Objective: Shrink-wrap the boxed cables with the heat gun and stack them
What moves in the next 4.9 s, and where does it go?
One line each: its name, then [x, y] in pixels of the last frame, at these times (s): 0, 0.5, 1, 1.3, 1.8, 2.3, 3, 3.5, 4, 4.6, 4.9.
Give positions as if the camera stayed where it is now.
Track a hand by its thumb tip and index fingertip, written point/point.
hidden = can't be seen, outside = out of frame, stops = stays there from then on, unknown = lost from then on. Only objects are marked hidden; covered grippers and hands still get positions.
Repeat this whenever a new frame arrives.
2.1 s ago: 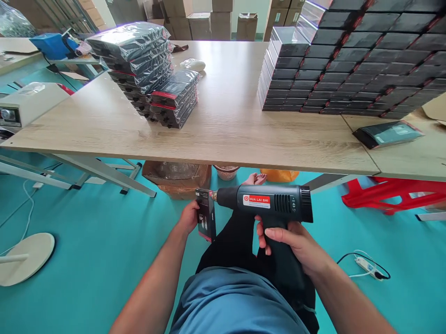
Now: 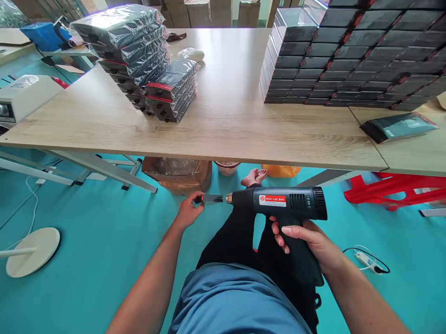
dark heat gun: [286, 206] [267, 201] [268, 198] [265, 199] [271, 199] [261, 199] [261, 198] [249, 207] [250, 232] [236, 221] [276, 215]
black boxed cable in film: [208, 199] [208, 202] [211, 199] [211, 199] [207, 195] [209, 199] [201, 196] [199, 205] [193, 203] [198, 211] [188, 207]
left hand: [203, 204]/[207, 197] [203, 207]/[210, 199] [201, 205]/[207, 195] [201, 204]/[207, 195] [200, 202]/[204, 193] [201, 204]/[206, 195] [198, 204]/[201, 194] [190, 197]/[195, 192] [183, 191]/[194, 189] [193, 198]/[206, 197] [182, 195]/[195, 190]
right hand: [282, 227]/[271, 221] [254, 228]/[252, 225] [255, 222]/[252, 219] [252, 224]/[248, 219] [266, 219]/[260, 215] [246, 225]/[244, 221] [252, 219]/[248, 215] [242, 235]/[241, 233] [249, 266]/[248, 263] [242, 249]/[241, 244] [271, 237]/[266, 233]

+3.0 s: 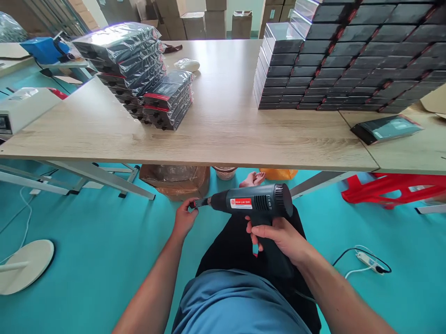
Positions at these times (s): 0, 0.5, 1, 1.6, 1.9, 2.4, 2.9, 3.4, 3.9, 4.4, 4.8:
dark heat gun: [258, 203] [246, 212] [248, 237] [234, 227] [274, 220] [251, 228] [265, 211] [262, 223] [261, 215] [249, 207] [258, 211]
black boxed cable in film: [199, 202] [197, 212] [191, 210] [196, 218] [186, 215] [186, 208] [187, 208] [188, 208] [197, 204] [197, 207] [200, 206]
left hand: [196, 210]/[198, 201] [188, 204]/[192, 199] [181, 198]/[191, 196] [191, 205]/[204, 204] [180, 202]/[192, 197] [177, 203]/[183, 198] unknown
right hand: [249, 225]/[245, 220] [240, 241]/[239, 239] [248, 273]/[247, 270] [240, 256]/[239, 250] [270, 241]/[264, 238] [251, 256]/[243, 247] [251, 239]/[245, 233] [258, 249]/[252, 242] [249, 241]/[246, 236] [246, 234]/[242, 228] [248, 233]/[244, 227]

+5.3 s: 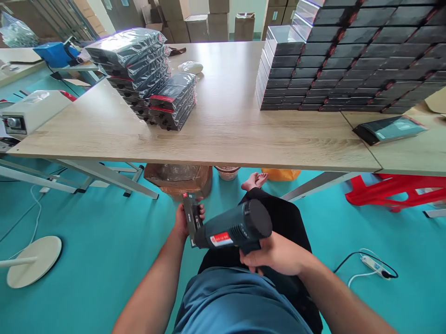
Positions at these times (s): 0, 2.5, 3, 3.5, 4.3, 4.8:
dark heat gun: [238, 228] [274, 220] [275, 211] [275, 204] [269, 218] [288, 209]
black boxed cable in film: [192, 218] [200, 107] outside [286, 25] stops
black boxed cable in film: [173, 90] [173, 90] hidden hidden [169, 177] [218, 205]
left hand: [188, 200]/[200, 198] [216, 131]/[191, 114] outside/[264, 1] [225, 49]/[209, 39] [181, 184]/[175, 180] [217, 208]/[218, 205]
right hand: [244, 262]/[243, 258] [264, 195]/[257, 195] [274, 159]/[265, 161] [258, 193]/[253, 185] [260, 221]/[257, 219] [287, 228]/[279, 223]

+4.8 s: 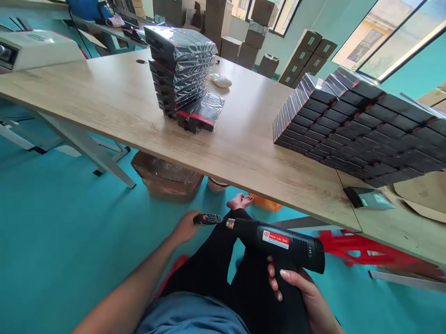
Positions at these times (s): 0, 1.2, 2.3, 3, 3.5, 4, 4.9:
dark heat gun: [284, 249] [263, 233] [261, 255] [257, 263] [257, 227] [258, 246] [281, 251]
black boxed cable in film: [208, 219] [203, 227] [186, 217] [196, 216] [195, 218] [195, 220] [206, 227]
left hand: [205, 222]/[207, 219] [202, 231]/[200, 228] [183, 206]/[194, 207] [206, 205]/[199, 206] unknown
right hand: [281, 269]/[271, 260] [255, 253]/[251, 248] [261, 279]/[248, 273] [253, 291]/[246, 289] [245, 244]/[242, 240] [249, 273]/[245, 272] [276, 267]/[265, 260]

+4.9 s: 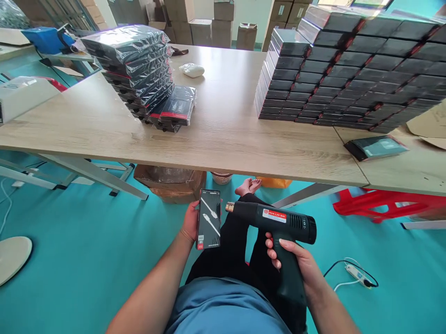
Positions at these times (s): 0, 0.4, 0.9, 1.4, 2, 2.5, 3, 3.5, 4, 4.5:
dark heat gun: [281, 224] [283, 220] [279, 218] [256, 236] [267, 236] [268, 240] [277, 228] [279, 210] [276, 208] [261, 208]
black boxed cable in film: [209, 219] [209, 221] [209, 221] [204, 208] [197, 201] [196, 200] [202, 204] [209, 213] [208, 216] [206, 223]
left hand: [203, 199]/[221, 200] [206, 201]/[221, 206] [207, 201]/[219, 208] [194, 194]/[210, 194] [183, 193]/[199, 187] [181, 192]/[197, 184] [187, 193]/[203, 187] [200, 198]/[212, 199] [202, 200]/[212, 202] [204, 201]/[212, 204]
right hand: [278, 239]/[268, 235] [280, 235]/[271, 231] [273, 234]/[263, 229] [253, 258]/[250, 260] [261, 260]/[255, 260] [263, 263]/[255, 255] [271, 246]/[263, 240] [273, 224]/[265, 220] [270, 222]/[262, 219] [253, 228]/[245, 221]

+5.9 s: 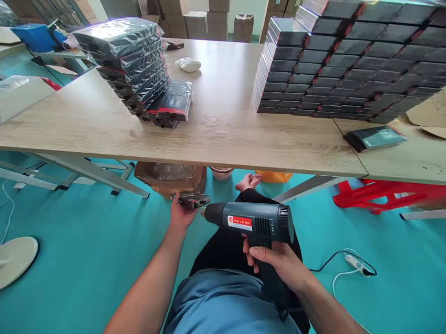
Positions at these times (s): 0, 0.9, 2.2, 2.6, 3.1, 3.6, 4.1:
dark heat gun: [256, 224] [244, 220] [268, 217] [268, 221] [261, 192] [241, 223] [280, 210]
black boxed cable in film: [192, 199] [192, 200] [192, 199] [195, 201] [202, 211] [197, 209] [195, 212]
left hand: [180, 191]/[191, 188] [180, 193]/[190, 187] [187, 201]/[188, 195] [189, 201]/[191, 199] [197, 207]/[198, 203] [193, 201]/[196, 201] [190, 197]/[206, 193]
right hand: [252, 246]/[244, 237] [242, 241]/[239, 240] [263, 241]/[254, 235] [261, 242]/[253, 237] [254, 212]/[247, 207] [242, 250]/[242, 246] [277, 224]/[267, 220]

